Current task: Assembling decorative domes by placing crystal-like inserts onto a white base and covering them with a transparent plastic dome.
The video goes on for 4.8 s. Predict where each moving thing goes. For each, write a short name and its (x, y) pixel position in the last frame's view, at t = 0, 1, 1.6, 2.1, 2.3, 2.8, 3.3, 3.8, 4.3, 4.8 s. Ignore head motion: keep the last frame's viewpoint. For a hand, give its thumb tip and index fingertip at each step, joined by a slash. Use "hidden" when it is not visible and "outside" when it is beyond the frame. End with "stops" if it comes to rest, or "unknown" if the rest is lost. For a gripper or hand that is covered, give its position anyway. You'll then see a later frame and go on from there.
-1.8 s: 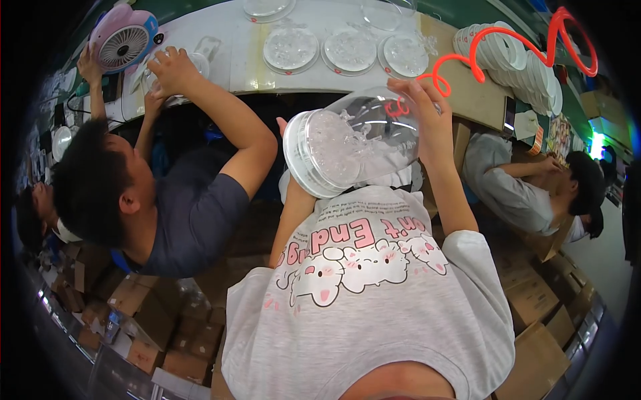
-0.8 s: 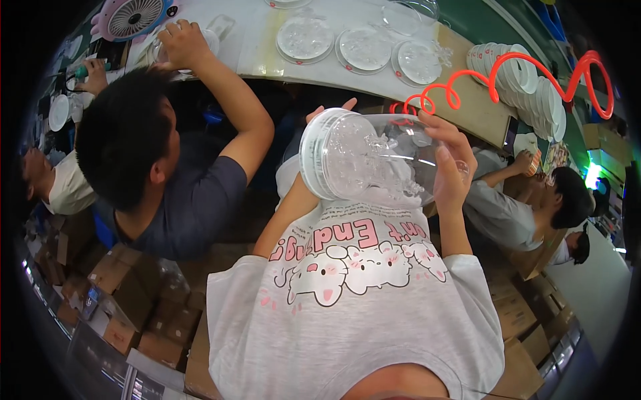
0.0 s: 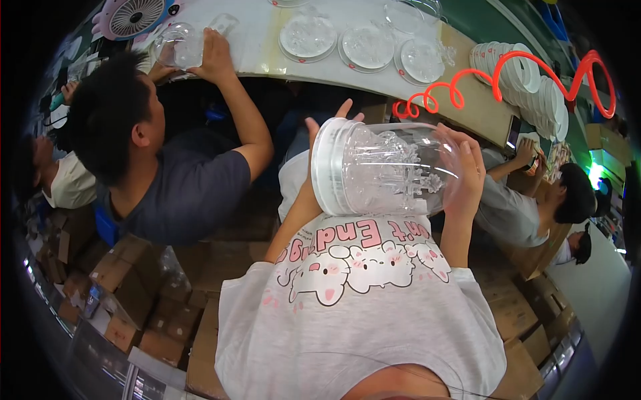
left hand: (304, 115)/(351, 106) (330, 147)/(345, 117) (332, 145)/(348, 118) (326, 147)/(342, 114) (321, 145)/(337, 113) (316, 146)/(336, 113) (319, 144)/(339, 112) (316, 136)/(334, 115) (321, 140)/(336, 114) (317, 148)/(321, 123)
right hand: (464, 145)/(451, 133) (449, 169)/(439, 155) (447, 164)/(436, 151) (442, 153)/(428, 145) (436, 147)/(423, 137) (428, 151)/(415, 145) unknown

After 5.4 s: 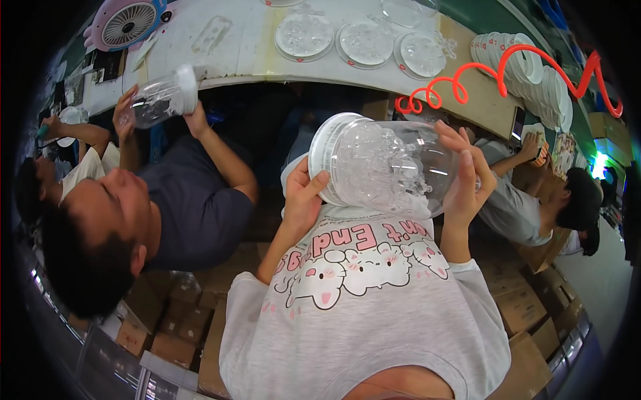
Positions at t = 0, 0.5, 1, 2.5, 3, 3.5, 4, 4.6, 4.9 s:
white base with crystal insert: (345, 161) (348, 157) (345, 157) (352, 147) (325, 137) (311, 110) (307, 85) (293, 74) (259, 76)
transparent plastic dome: (401, 168) (404, 168) (415, 173) (449, 187) (510, 142) (469, 91) (482, 90) stops
left hand: (327, 172)/(329, 152) (324, 162)/(335, 143) (321, 159)/(334, 142) (306, 115)/(360, 114) (277, 115)/(318, 104) (254, 103)/(291, 79) (245, 85)/(279, 55) (247, 78)/(262, 60) (223, 88)/(234, 74)
right hand: (465, 153)/(443, 140) (459, 153)/(447, 137) (469, 179)/(479, 194) (518, 204)/(520, 214) (542, 162)/(538, 169) (486, 80)/(494, 87) (513, 122)/(507, 122) (345, 65)/(336, 60) (295, 55)/(292, 50)

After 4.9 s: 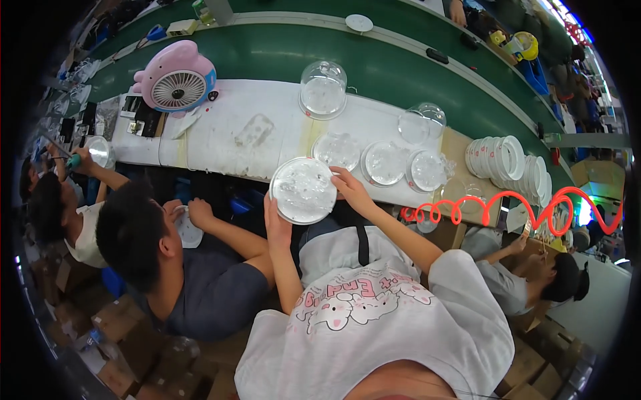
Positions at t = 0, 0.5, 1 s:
white base with crystal insert: (302, 191) (280, 167) (264, 148)
left hand: (271, 196)/(280, 183) (260, 178)/(259, 170) (244, 153)/(238, 152)
right hand: (334, 178)/(330, 169) (312, 150)/(307, 147) (444, 121)/(457, 120)

